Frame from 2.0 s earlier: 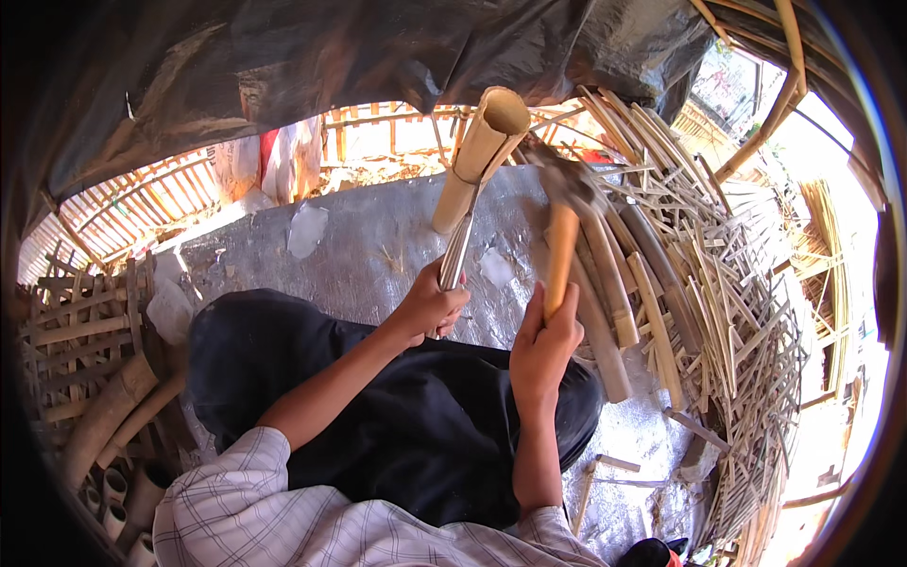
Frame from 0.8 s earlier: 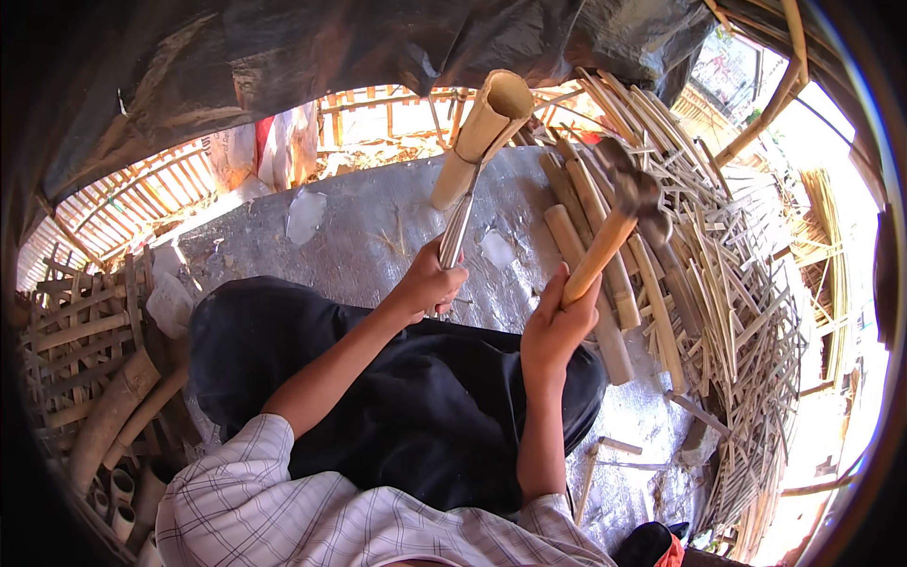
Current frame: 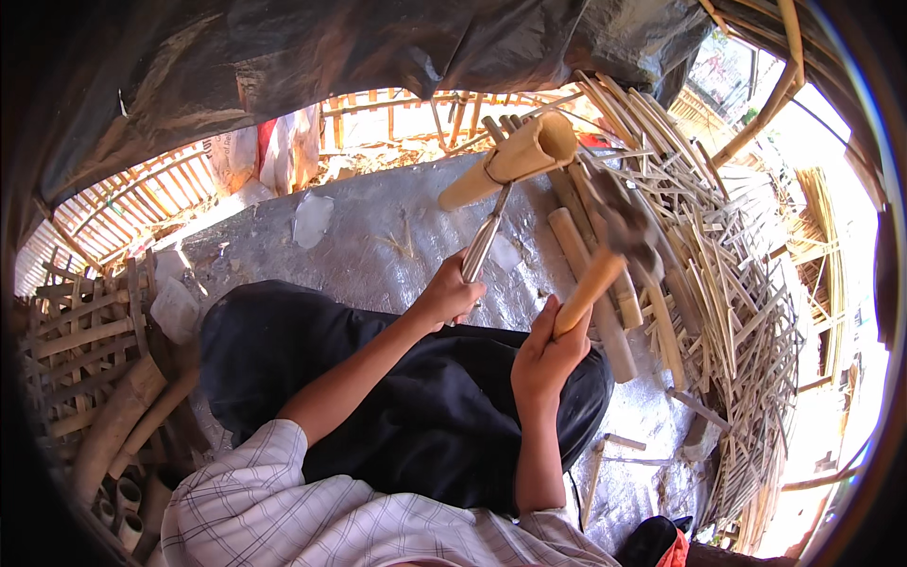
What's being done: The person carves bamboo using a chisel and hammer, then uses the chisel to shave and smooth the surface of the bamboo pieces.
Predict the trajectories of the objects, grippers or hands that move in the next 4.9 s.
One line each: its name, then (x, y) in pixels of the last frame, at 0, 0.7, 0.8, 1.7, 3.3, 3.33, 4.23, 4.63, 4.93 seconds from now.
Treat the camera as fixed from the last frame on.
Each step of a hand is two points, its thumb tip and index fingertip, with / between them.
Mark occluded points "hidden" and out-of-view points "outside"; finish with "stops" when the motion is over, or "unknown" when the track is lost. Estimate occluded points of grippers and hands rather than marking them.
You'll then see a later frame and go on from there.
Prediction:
hollow bamboo tube: (503, 162) (483, 148) (479, 146) (483, 150) (466, 148) (465, 148) (496, 169) (505, 181) (484, 141)
steel chisel knife: (482, 245) (463, 233) (460, 231) (462, 235) (446, 233) (445, 233) (468, 243) (471, 253) (461, 228)
wooden-handled hammer: (602, 269) (575, 215) (604, 256) (499, 230) (508, 227) (517, 229) (523, 222) (494, 233) (564, 253)
left hand: (486, 286)/(478, 275) (472, 275)/(465, 266) (471, 273)/(462, 263) (466, 276)/(466, 259) (456, 277)/(452, 259) (457, 274)/(454, 255) (466, 284)/(465, 271) (471, 289)/(469, 270) (476, 266)/(467, 251)
right hand: (544, 300)/(546, 309) (540, 286)/(549, 298) (545, 277)/(547, 289) (507, 278)/(521, 285) (514, 276)/(520, 275) (521, 272)/(527, 274) (517, 282)/(524, 286) (496, 291)/(503, 293) (528, 285)/(529, 299)

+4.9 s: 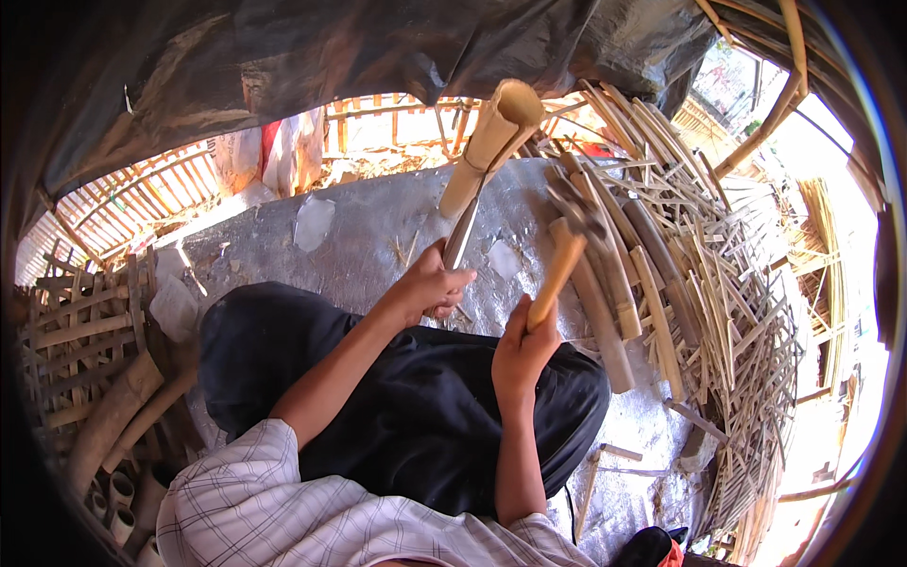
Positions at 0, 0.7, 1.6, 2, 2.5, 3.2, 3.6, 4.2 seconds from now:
hollow bamboo tube: (486, 149) (439, 117) (422, 115) (438, 127) (432, 124) (423, 120) (406, 118) (397, 112)
steel chisel knife: (461, 235) (433, 193) (421, 188) (435, 194) (431, 193) (423, 192) (410, 188) (401, 187)
wooden-handled hammer: (563, 262) (509, 180) (543, 104) (524, 93) (489, 164) (525, 103) (501, 137) (456, 212)
left hand: (475, 274)/(466, 258) (458, 217)/(441, 215) (439, 218)/(424, 211) (451, 227)/(435, 219) (447, 230)/(431, 220) (439, 226)/(424, 218) (426, 222)/(412, 213) (418, 221)/(407, 212)
right hand: (526, 293)/(527, 308) (519, 232)/(535, 239) (534, 175)/(549, 179) (518, 176)/(531, 180) (507, 205)/(519, 212) (502, 190)/(514, 197) (499, 197)/(512, 206) (471, 235)/(484, 240)

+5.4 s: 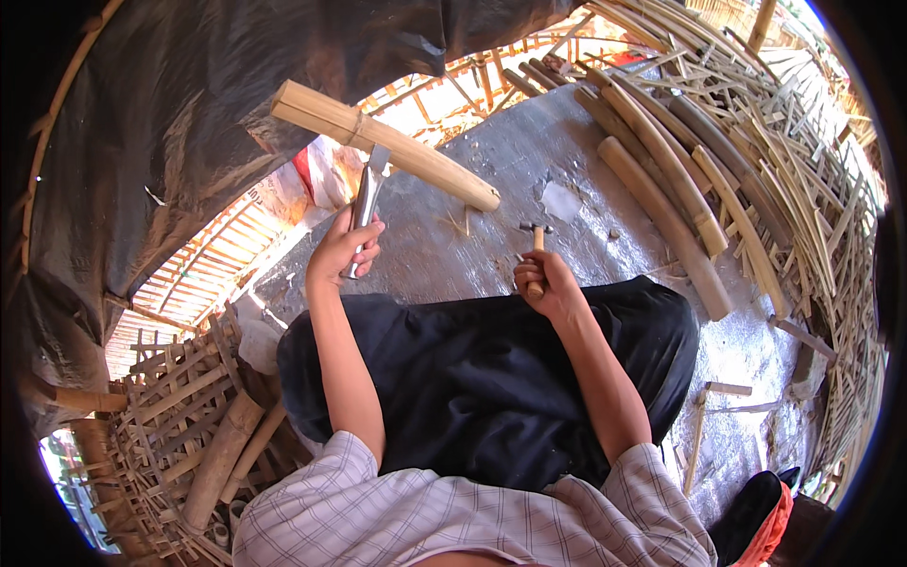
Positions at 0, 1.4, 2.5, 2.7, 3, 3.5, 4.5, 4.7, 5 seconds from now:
hollow bamboo tube: (380, 142) (480, 103) (450, 106) (463, 107) (411, 126) (403, 137) (453, 141) (435, 140) (434, 142)
steel chisel knife: (366, 198) (454, 102) (443, 114) (441, 117) (402, 189) (428, 221) (474, 250) (466, 246) (461, 248)
wooden-handled hammer: (539, 248) (551, 271) (549, 264) (544, 272) (537, 229) (517, 182) (543, 186) (612, 117) (557, 177)
left hand: (385, 225)/(377, 220) (459, 122)/(441, 127) (441, 121)/(433, 125) (440, 152)/(427, 162) (419, 218)/(409, 215) (445, 257)/(429, 242) (480, 292)/(467, 253) (479, 284)/(464, 248) (474, 284)/(461, 258)
right hand: (525, 252)/(539, 262) (546, 245)/(555, 253) (543, 244)/(555, 250) (538, 248)/(549, 254) (528, 239)/(540, 254) (523, 245)/(532, 263) (584, 243)/(608, 243) (596, 221)/(619, 208) (594, 230)/(616, 238)

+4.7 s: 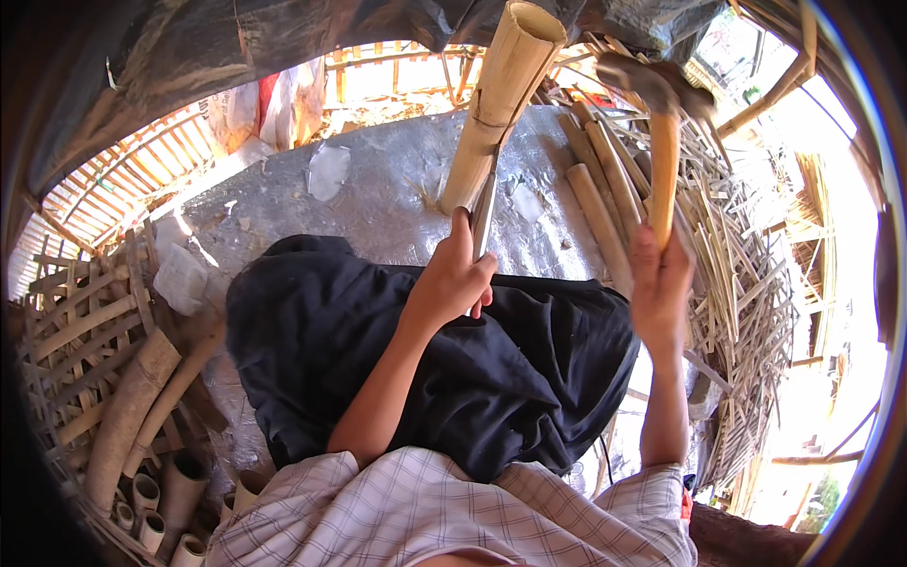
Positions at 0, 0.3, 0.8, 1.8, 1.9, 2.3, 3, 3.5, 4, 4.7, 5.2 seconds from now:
hollow bamboo tube: (493, 111) (492, 113) (558, 163) (520, 128) (509, 120) (497, 114) (500, 79) (496, 85) (529, 109) (548, 99) (547, 105)
steel chisel knife: (483, 215) (478, 215) (518, 242) (486, 230) (481, 226) (473, 220) (469, 167) (468, 173) (480, 196) (498, 197) (496, 195)
wooden-handled hammer: (663, 163) (585, 184) (578, 215) (570, 208) (628, 196) (546, 192) (524, 216) (552, 241) (528, 225) (533, 207) (530, 219)
left hand: (491, 254)/(474, 217) (486, 253)/(467, 226) (513, 282)/(501, 263) (491, 263)/(475, 245) (488, 260)/(472, 243) (480, 254)/(466, 234) (477, 199)/(466, 189) (478, 211)/(466, 203) (489, 228)/(479, 219) (510, 226)/(497, 219) (508, 226)/(495, 218)
right hand: (630, 228)/(637, 224) (606, 234)/(615, 245) (594, 260)/(603, 271) (582, 261)/(592, 274) (607, 257)/(613, 268) (563, 242)/(575, 251) (522, 248)/(528, 261) (537, 243)/(544, 254) (523, 251)/(542, 264) (537, 259)/(537, 257) (533, 262)/(533, 261)

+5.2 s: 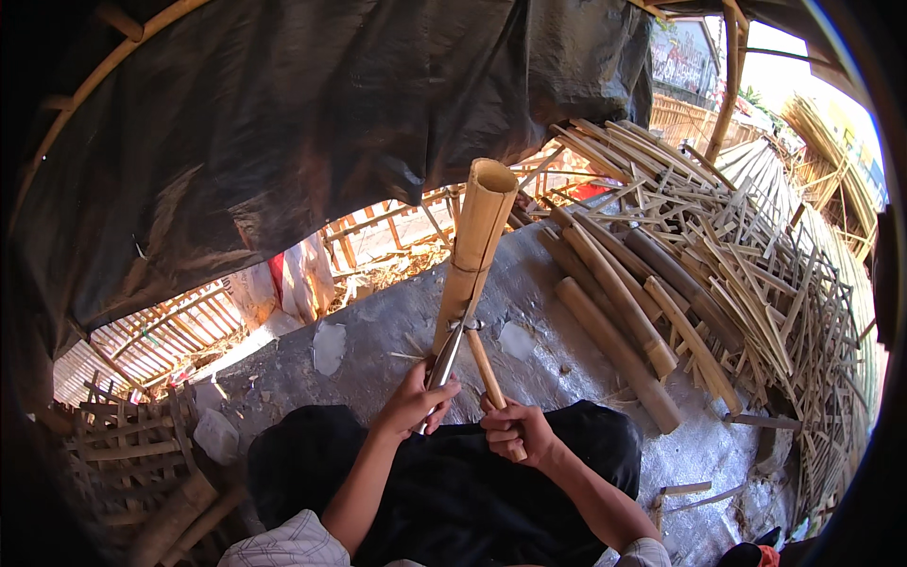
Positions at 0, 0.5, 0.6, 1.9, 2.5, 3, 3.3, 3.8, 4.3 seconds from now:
hollow bamboo tube: (472, 255) (403, 259) (385, 258) (413, 274) (376, 269) (398, 270) (414, 273) (442, 275) (441, 282)
steel chisel knife: (445, 360) (427, 355) (416, 350) (415, 377) (396, 369) (410, 376) (420, 378) (437, 381) (432, 382)
wooden-handled hammer: (486, 373) (528, 396) (521, 383) (503, 336) (458, 370) (449, 371) (490, 370) (472, 362) (453, 370)
left hand: (460, 387)/(451, 380) (444, 374)/(446, 378) (432, 366)/(432, 374) (434, 407)/(429, 404) (418, 389)/(410, 391) (432, 400)/(423, 399) (441, 405)/(431, 407) (453, 410)/(445, 410) (450, 407)/(442, 410)
right hand: (496, 414)/(499, 411) (524, 393)/(537, 401) (520, 393)/(533, 399) (489, 390)/(485, 395) (469, 404)/(479, 413) (466, 409)/(479, 414) (472, 406)/(486, 416) (477, 403)/(487, 412) (465, 407)/(477, 419)

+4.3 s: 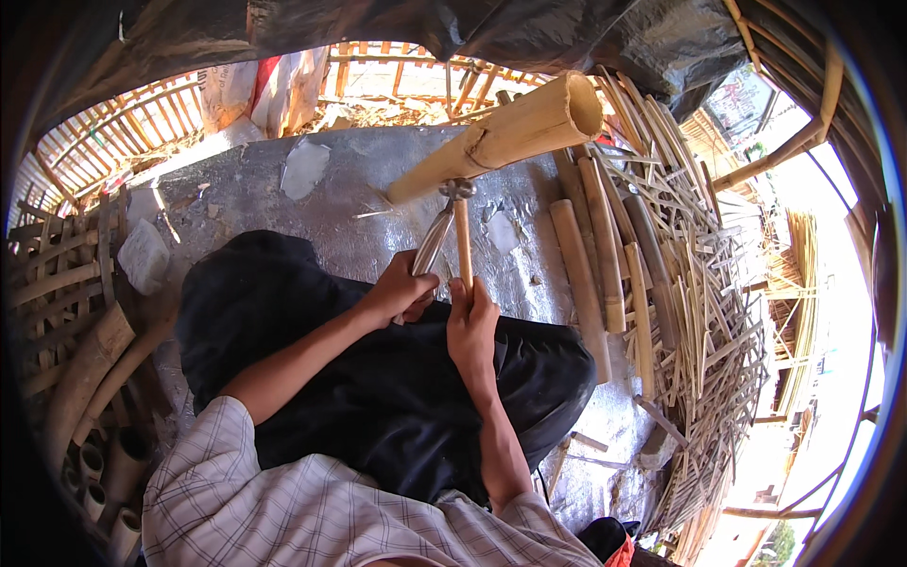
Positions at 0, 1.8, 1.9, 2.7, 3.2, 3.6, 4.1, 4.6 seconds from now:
hollow bamboo tube: (489, 145) (472, 139) (462, 126) (484, 150) (480, 149) (473, 137) (457, 104) (437, 102)
steel chisel knife: (431, 244) (419, 241) (417, 234) (427, 240) (425, 239) (422, 236) (421, 231) (415, 227)
wooden-handled hammer: (463, 240) (477, 239) (544, 249) (467, 237) (514, 241) (514, 236) (565, 254) (528, 261)
left hand: (441, 277)/(431, 277) (437, 279)/(424, 276) (436, 271)/(423, 268) (438, 278)/(428, 278) (441, 278)/(427, 275) (440, 275)/(426, 269) (438, 269)/(426, 267) (432, 255)/(414, 263)
right hand: (463, 284)/(469, 301) (466, 285)/(472, 300) (485, 282)/(483, 293) (461, 288)/(466, 307) (481, 286)/(482, 306) (489, 281)/(491, 306) (516, 283)/(509, 312) (484, 278)/(482, 298)

